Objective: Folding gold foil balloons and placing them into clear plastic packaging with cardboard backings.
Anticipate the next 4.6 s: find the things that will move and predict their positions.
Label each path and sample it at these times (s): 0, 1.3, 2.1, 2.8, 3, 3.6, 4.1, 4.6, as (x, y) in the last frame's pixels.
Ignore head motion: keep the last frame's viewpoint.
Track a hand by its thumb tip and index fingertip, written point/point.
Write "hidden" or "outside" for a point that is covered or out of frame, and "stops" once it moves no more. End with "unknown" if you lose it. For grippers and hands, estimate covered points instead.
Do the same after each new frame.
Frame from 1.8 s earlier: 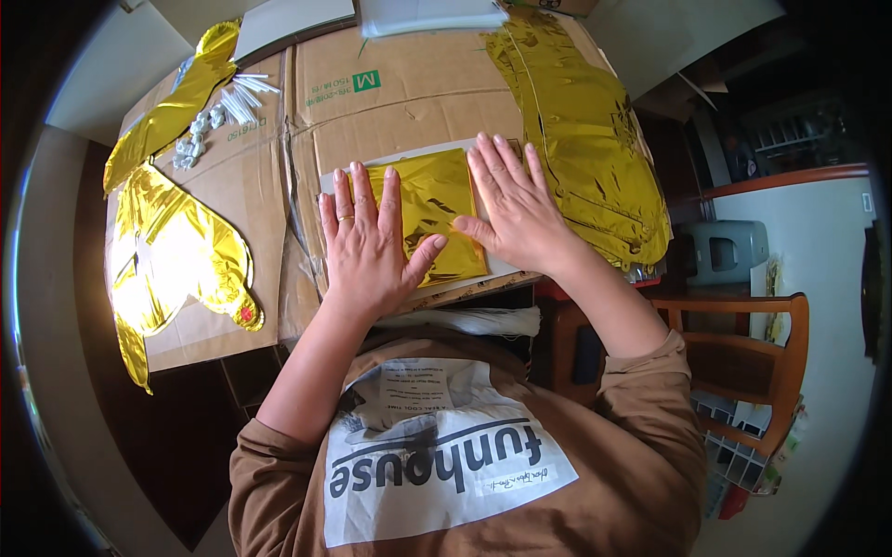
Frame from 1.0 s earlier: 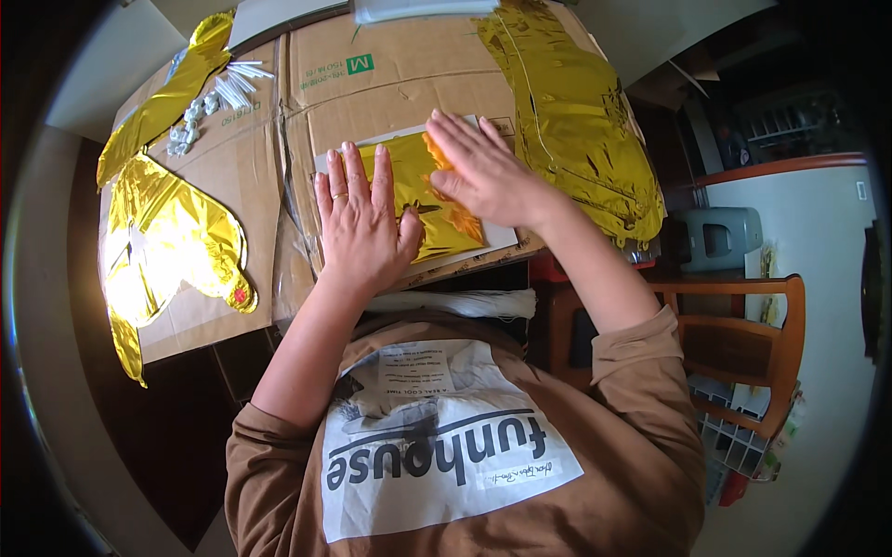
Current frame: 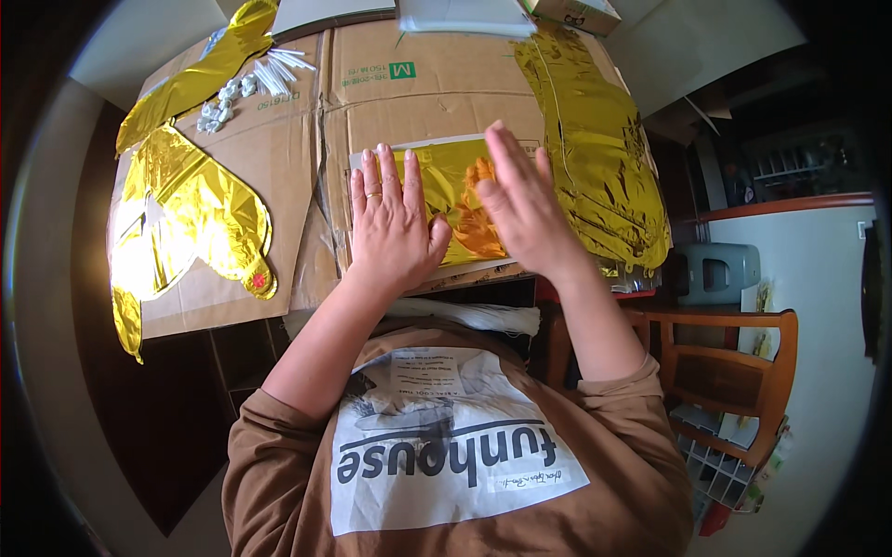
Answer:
folded gold foil balloon: (443, 202) (419, 210) (441, 203) (434, 207) (434, 207) (438, 209) (439, 217) (439, 217)
white cardboard backing: (445, 205) (424, 212) (441, 206) (442, 209) (442, 209) (442, 210) (434, 214) (434, 214)
left hand: (435, 215)/(405, 153) (420, 252)/(398, 160) (425, 272)/(395, 163) (333, 214)/(296, 152) (325, 229)/(301, 172) (391, 251)/(378, 176) (370, 229)/(350, 158) (278, 200)/(268, 173)
right hand: (481, 181)/(494, 127) (440, 210)/(454, 147) (466, 231)/(471, 154) (526, 164)/(516, 136) (509, 175)/(503, 138) (478, 231)/(466, 159) (473, 104)/(470, 75) (329, 122)/(336, 117)

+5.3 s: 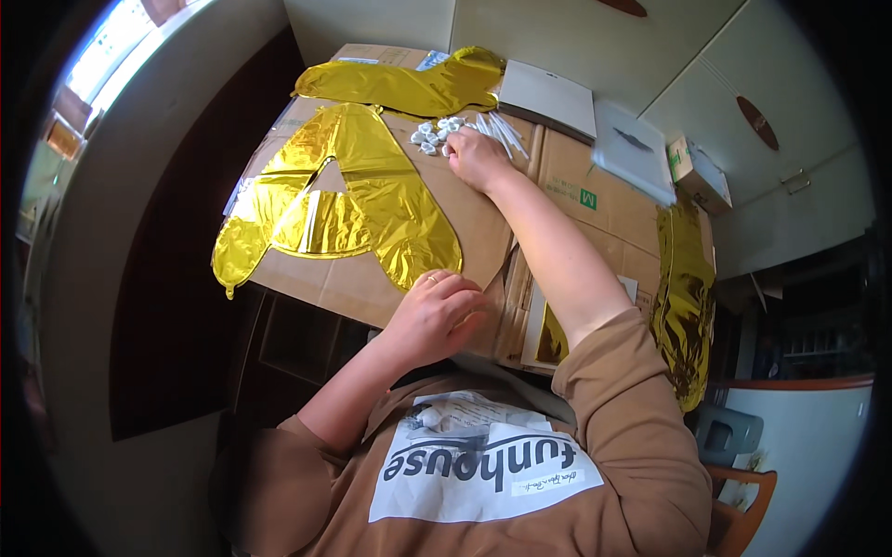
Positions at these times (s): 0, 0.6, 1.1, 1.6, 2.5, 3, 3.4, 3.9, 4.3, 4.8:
folded gold foil balloon: (553, 334) (553, 334) (572, 310) (573, 306) (594, 293) (580, 311) (572, 312) (573, 328) (577, 323) (583, 315)
white cardboard backing: (545, 330) (545, 330) (545, 330) (545, 330) (545, 330) (545, 330) (577, 318) (575, 330) (578, 334) (583, 316)
small white ribbon coil: (449, 149) (625, 373) (598, 347) (600, 343) hidden hidden hidden hidden hidden hidden
left hand: (476, 316)/(483, 301) (544, 364)/(561, 349) (531, 354)/(548, 339) (534, 343)/(554, 333) (568, 300)/(573, 292) (551, 358)/(562, 319) (537, 337)/(553, 253) (549, 350)/(573, 274) unknown
right hand: (450, 155)/(453, 150) (632, 364)/(633, 364) (608, 349)/(608, 347) (603, 344)/(609, 345) (595, 318)/(599, 304) (633, 325)/(635, 316) (587, 298)/(597, 262) (597, 325)/(613, 286) (618, 348)/(639, 317) (618, 301)/(622, 287)

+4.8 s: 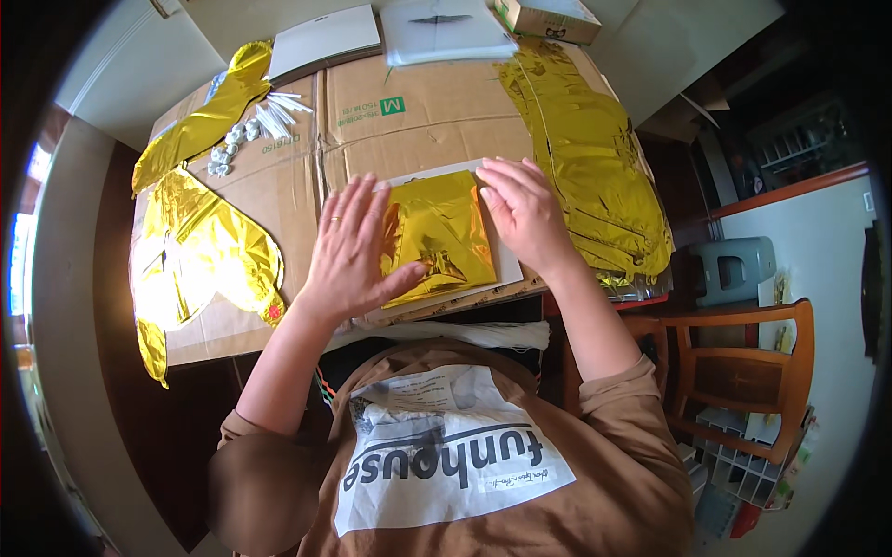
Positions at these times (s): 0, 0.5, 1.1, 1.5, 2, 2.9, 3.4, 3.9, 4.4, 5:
clear plastic bag: hidden hidden hidden hidden hidden hidden hidden (434, 25) (448, 34) (424, 113)
left hand: (425, 269)/(383, 185) (435, 274)/(402, 195) (436, 275)/(403, 192) (391, 255)/(365, 170) (440, 276)/(433, 196) (365, 250)/(354, 180) (423, 293)/(391, 192) (417, 287)/(376, 183) (316, 201)/(305, 165) (399, 101)/(402, 89)
right hand: (482, 193)/(481, 175) (468, 236)/(485, 177) (440, 237)/(454, 171) (465, 205)/(463, 152) (450, 247)/(455, 180) (460, 280)/(461, 181) (444, 272)/(445, 182) (459, 44)/(468, 40) (466, 30)/(471, 32) (428, 84)/(441, 81)

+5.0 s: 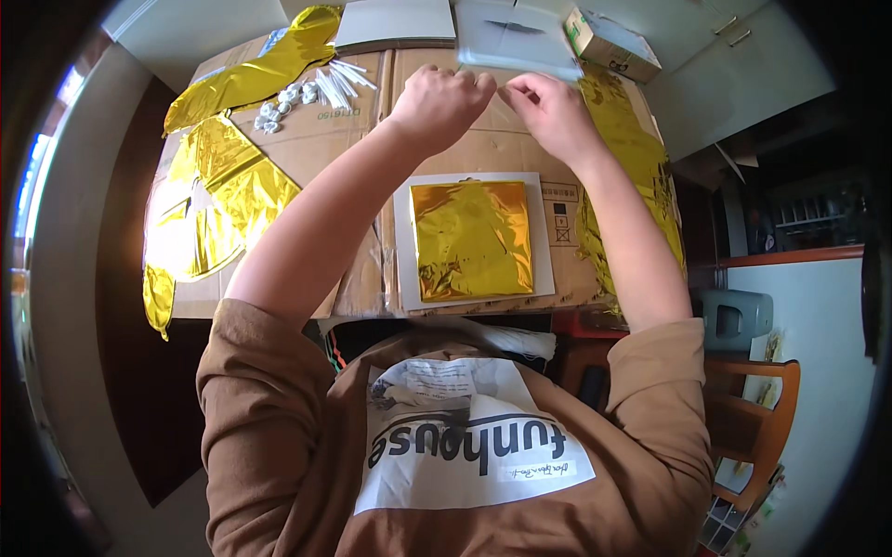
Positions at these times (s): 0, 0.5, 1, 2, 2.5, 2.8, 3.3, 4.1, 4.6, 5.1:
folded gold foil balloon: (472, 240) (472, 240) (495, 259) (507, 307) (502, 302) (467, 319) (447, 340) (444, 307) (461, 288) (463, 267)
white cardboard backing: (474, 241) (486, 256) (496, 260) (506, 306) (500, 299) (463, 315) (443, 338) (444, 315) (460, 295) (459, 269)
clear plastic bag: (491, 118) (496, 147) (494, 157) (493, 212) (492, 250) (447, 262) (444, 350) (443, 325) (460, 303) (459, 276)
left hand: (468, 100)/(473, 89) (439, 131)/(449, 125) (443, 164)/(449, 156) (440, 254)/(447, 243) (452, 295)/(467, 272) (376, 250)/(366, 221) (398, 382)/(416, 347) (404, 393)/(377, 324) (413, 366)/(417, 357) (420, 343)/(424, 335)
right hand: (504, 92)/(515, 92) (542, 316)/(561, 275) (523, 308)/(506, 301) (546, 343)/(542, 331) (529, 342)/(526, 330) (507, 360)/(503, 349) (495, 382)/(483, 365) (506, 377)/(499, 365) (504, 358)/(501, 347) (508, 330)/(507, 332)

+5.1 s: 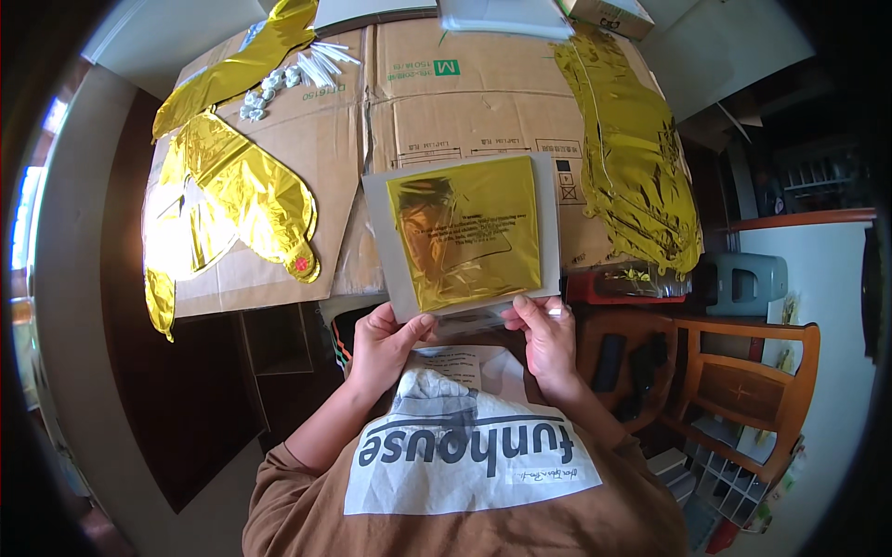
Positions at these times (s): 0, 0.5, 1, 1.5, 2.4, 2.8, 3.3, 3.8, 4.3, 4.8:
folded gold foil balloon: (467, 233) (469, 222) (467, 205) (468, 202) (465, 212) stops
white cardboard backing: (464, 237) (469, 225) (468, 208) (469, 206) (467, 209) stops
clear plastic bag: (464, 242) (469, 229) (468, 212) (469, 209) (468, 212) stops
left hand: (427, 317)/(431, 308) (414, 313)/(387, 312) (427, 278)/(424, 268) (431, 277)/(428, 269) (431, 286)/(425, 272) (425, 287)/(427, 274) (467, 281)/(486, 239) (431, 291)/(425, 271) (434, 293)/(421, 279) (433, 295)/(420, 279)
right hand: (520, 297)/(519, 300) (518, 282)/(522, 295) (541, 287)/(566, 286) (456, 307)/(462, 258) (473, 324)/(476, 285) (534, 280)/(537, 257) (537, 275)/(534, 261) (539, 268)/(542, 258) (390, 91)/(397, 91) (408, 65)/(424, 57)

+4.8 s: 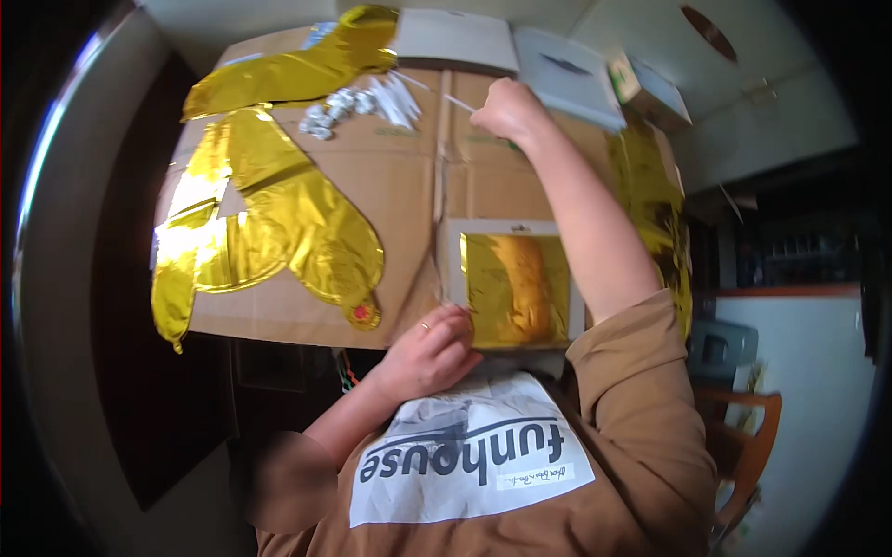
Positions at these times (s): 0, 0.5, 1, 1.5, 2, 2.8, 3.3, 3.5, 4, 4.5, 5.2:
white plastic straw: (467, 106) (591, 355) (581, 360) (585, 320) (582, 304) stops
thin adhesive liner strip: hidden hidden hidden hidden hidden hidden (567, 348) (559, 360) (551, 373) (536, 379) (453, 369)
left hand: (474, 355)/(470, 342) (520, 340)/(532, 333) (516, 337)/(527, 332) (513, 341)/(524, 337) (535, 350)/(557, 337) (541, 335)/(564, 326) (541, 333)/(564, 324) (541, 332)/(564, 323) (542, 331)/(564, 323) (545, 334)/(567, 324) (416, 388)/(427, 383)
right hand: (478, 123)/(493, 117) (585, 359)/(591, 356) (566, 360)/(573, 360) (573, 337)/(576, 319) (575, 351)/(584, 341) (581, 348)/(590, 343) (572, 361)/(576, 359) (566, 382)/(575, 378) (564, 388)/(573, 387) (552, 399)/(557, 398) (559, 370)/(570, 333)

